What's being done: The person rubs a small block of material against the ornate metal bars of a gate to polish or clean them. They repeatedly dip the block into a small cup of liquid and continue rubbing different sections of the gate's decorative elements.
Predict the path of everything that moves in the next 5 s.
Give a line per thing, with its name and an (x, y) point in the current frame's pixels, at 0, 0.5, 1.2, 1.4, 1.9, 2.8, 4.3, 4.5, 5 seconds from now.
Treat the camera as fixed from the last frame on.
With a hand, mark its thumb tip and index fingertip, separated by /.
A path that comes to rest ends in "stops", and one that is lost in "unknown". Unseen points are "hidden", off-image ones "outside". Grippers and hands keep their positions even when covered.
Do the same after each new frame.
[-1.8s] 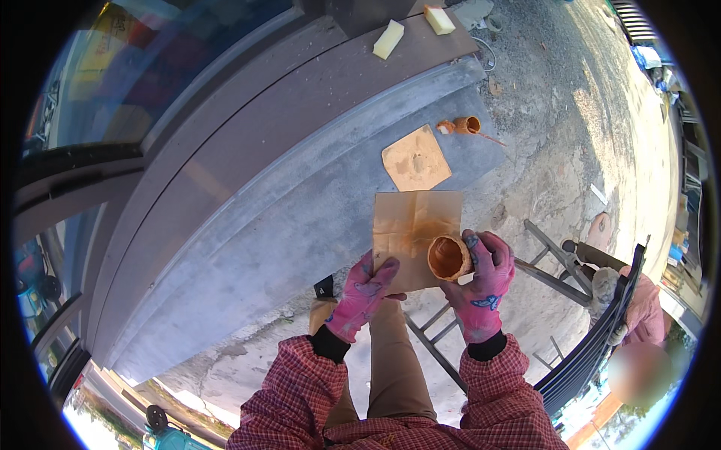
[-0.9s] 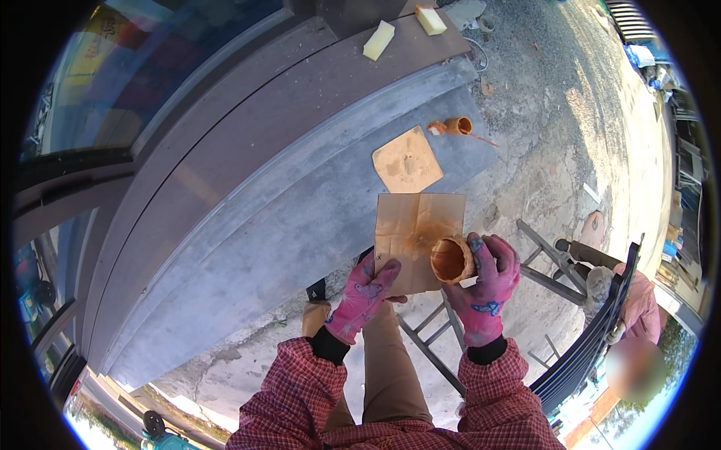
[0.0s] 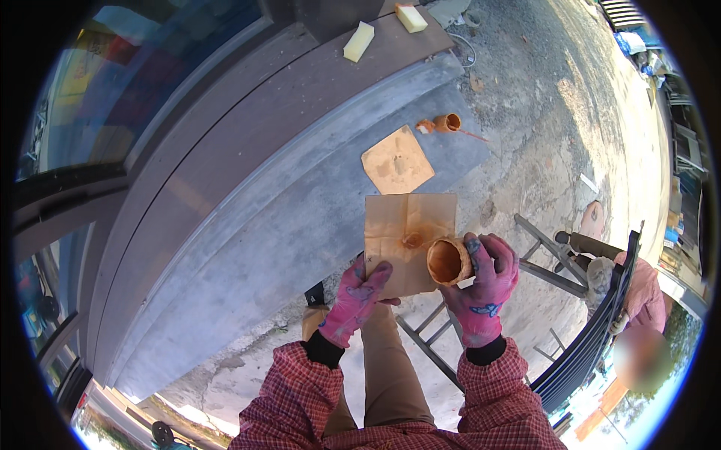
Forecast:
paint-stained cardboard sheet: (410, 244) (399, 244) (363, 240) (359, 235) (333, 229) (321, 227) outside outside outside
small cup of gold paint: (448, 261) (454, 257) (444, 246) (439, 240) (452, 175) (446, 159) stops
pale yellow sponge block: (358, 42) (358, 42) (358, 42) (358, 42) (358, 42) (358, 42) outside outside outside
left hand: (386, 270)/(386, 252) (374, 269)/(373, 250) (334, 268)/(338, 252) (329, 264)/(332, 249) (310, 252)/(311, 242) (297, 254)/(300, 245) outside outside outside
right hand: (442, 270)/(470, 236) (444, 270)/(473, 232) (439, 261)/(460, 221) (430, 252)/(451, 215) (440, 180)/(454, 170) (363, 93)/(379, 68) outside outside outside

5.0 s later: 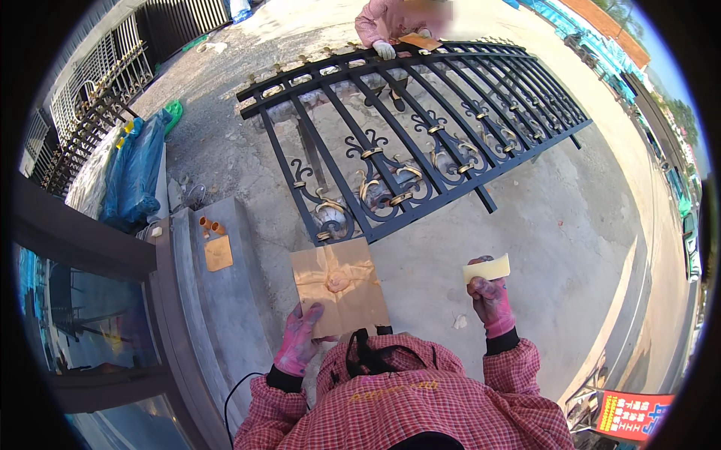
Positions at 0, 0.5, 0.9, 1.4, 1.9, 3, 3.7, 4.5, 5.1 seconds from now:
paint-stained cardboard sheet: (339, 288) (371, 246) (395, 227) (432, 213) (410, 208) (377, 258) (370, 256) (375, 250) (376, 250)
pale yellow sponge block: (487, 270) (479, 234) (447, 215) (473, 179) (437, 175) (392, 148) (394, 143) (414, 166) (405, 173)
left hand: (317, 308)/(320, 297) (348, 259)/(353, 251) (376, 245)/(375, 231) (421, 230)/(413, 222) (400, 226)/(396, 219) (385, 278)/(374, 280) (379, 276)/(369, 278) (384, 270)/(374, 274) (386, 271)/(375, 273)
right hand: (475, 285)/(477, 264) (465, 254)/(471, 234) (448, 235)/(448, 213) (472, 199)/(469, 174) (443, 198)/(435, 173) (400, 158)/(390, 148) (401, 156)/(393, 146) (418, 166)/(407, 160) (409, 170)/(398, 167)

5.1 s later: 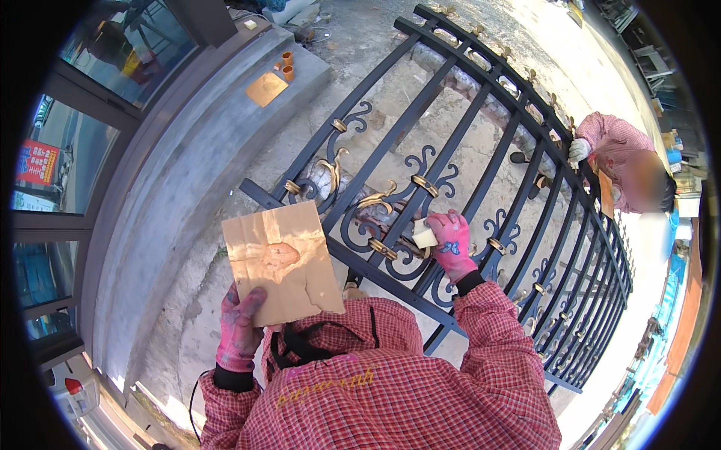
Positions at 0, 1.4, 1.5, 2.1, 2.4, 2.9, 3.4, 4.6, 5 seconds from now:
paint-stained cardboard sheet: (283, 262) (299, 254) (300, 254) (300, 257) (301, 258) (293, 258) (264, 258) (238, 229) (237, 219)
pale yellow sponge block: (424, 235) (432, 239) (431, 240) (424, 237) (432, 241) (433, 212) (397, 173) (364, 141) (378, 128)
left hand: (258, 289)/(260, 273) (275, 279)/(280, 263) (276, 280)/(281, 264) (277, 284)/(279, 270) (279, 285)/(281, 269) (271, 284)/(273, 270) (244, 285)/(249, 273) (217, 255)/(224, 247) (217, 241)/(225, 232)
right hand: (433, 236)/(427, 223) (444, 238)/(436, 223) (441, 240)/(433, 227) (434, 238)/(425, 225) (442, 243)/(433, 230) (426, 223)/(436, 205) (405, 181)/(400, 163) (361, 155)/(363, 137) (369, 143)/(382, 124)

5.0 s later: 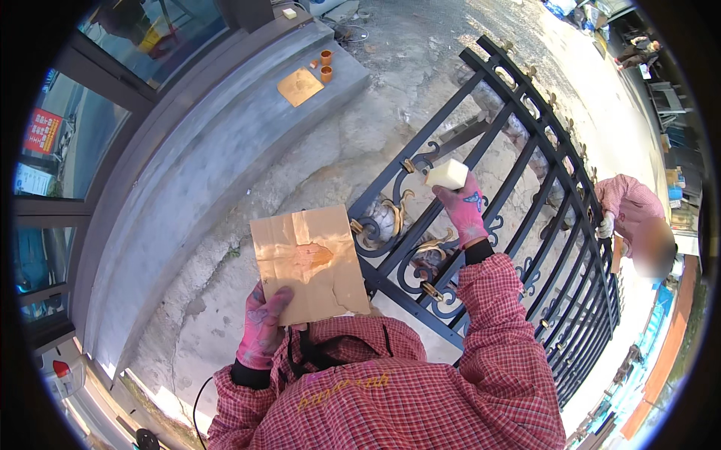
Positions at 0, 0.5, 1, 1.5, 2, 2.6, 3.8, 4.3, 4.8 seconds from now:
paint-stained cardboard sheet: (309, 264) (382, 254) (392, 261) (359, 287) (352, 285) (368, 277) (377, 275) (380, 255) (383, 257)
pale yellow sponge block: (447, 175) (448, 258) (521, 249) (468, 222) (464, 218) (494, 208) (477, 225) (500, 245) (496, 263)
left hand: (289, 290)/(290, 275) (351, 266)/(356, 249) (361, 285)/(361, 267) (340, 317)/(333, 299) (333, 318)/(327, 301) (347, 309)/(341, 290) (356, 306)/(352, 288) (357, 284)/(353, 264) (353, 279)/(353, 256)
right hand: (437, 190)/(451, 171) (436, 272)/(456, 243) (505, 257)/(517, 242) (477, 226)/(471, 213) (474, 220)/(466, 211) (492, 221)/(494, 204) (478, 233)/(479, 219) (489, 257)/(498, 241) (483, 276)/(496, 258)

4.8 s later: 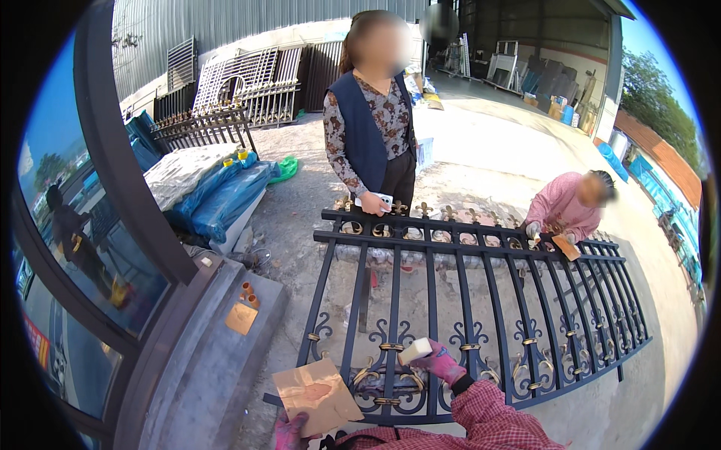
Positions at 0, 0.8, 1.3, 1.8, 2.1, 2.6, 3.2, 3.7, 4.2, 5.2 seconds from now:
paint-stained cardboard sheet: (317, 396) (321, 395) (322, 395) (322, 396) (321, 396) (326, 396) (334, 392) (340, 388) (312, 392) (304, 391)
pale yellow sponge block: (415, 351) (420, 359) (419, 362) (417, 363) (415, 358) (411, 352) (358, 373) (355, 374) (426, 335) (411, 336)
left hand: (302, 415)/(301, 404) (305, 412)/(305, 405) (307, 412)/(307, 403) (308, 412)/(307, 402) (305, 413)/(307, 404) (312, 412)/(315, 403) (321, 408)/(324, 400) (322, 404)/(323, 394) (298, 410)/(297, 402) (292, 411)/(290, 402)
right hand: (411, 366)/(413, 348) (415, 374)/(419, 355) (412, 377)/(417, 357) (412, 378)/(416, 357) (412, 375)/(415, 355) (406, 368)/(407, 350) (360, 384)/(360, 367) (365, 379)/(365, 362) (417, 345)/(424, 334) (406, 348)/(414, 339)

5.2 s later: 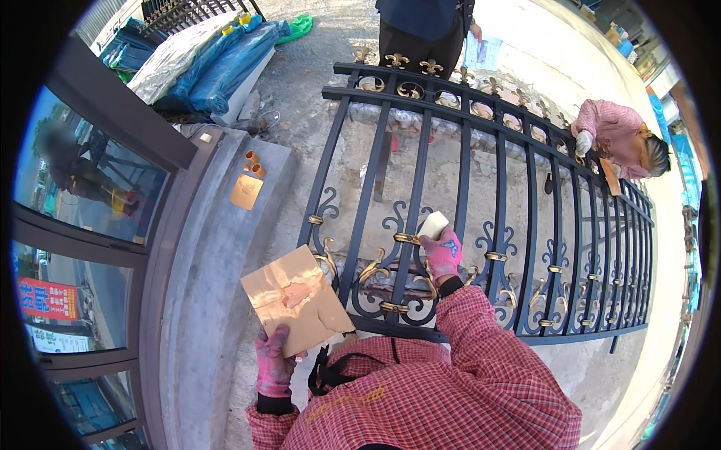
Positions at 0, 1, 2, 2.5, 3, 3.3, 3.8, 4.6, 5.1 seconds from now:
paint-stained cardboard sheet: (297, 300) (297, 299) (297, 300) (296, 298) (301, 298) (300, 303) (295, 315) (300, 319) (309, 317)
pale yellow sponge block: (433, 226) (435, 239) (439, 235) (475, 212) (448, 231) (428, 231) (406, 226) (420, 239) (451, 223)
left hand: (282, 328)/(281, 314) (281, 326)/(281, 313) (281, 325)/(281, 312) (281, 324)/(281, 310) (285, 326)/(284, 311) (285, 333)/(284, 318) (285, 343)/(283, 329) (291, 348)/(290, 334) (296, 345)/(295, 331)
right hand: (425, 241)/(436, 230) (419, 249)/(435, 244) (426, 244)/(435, 238) (465, 214)/(472, 211) (436, 242)/(448, 228) (428, 240)/(429, 225) (409, 226)/(404, 218) (429, 238)/(416, 226) (443, 238)/(447, 219)

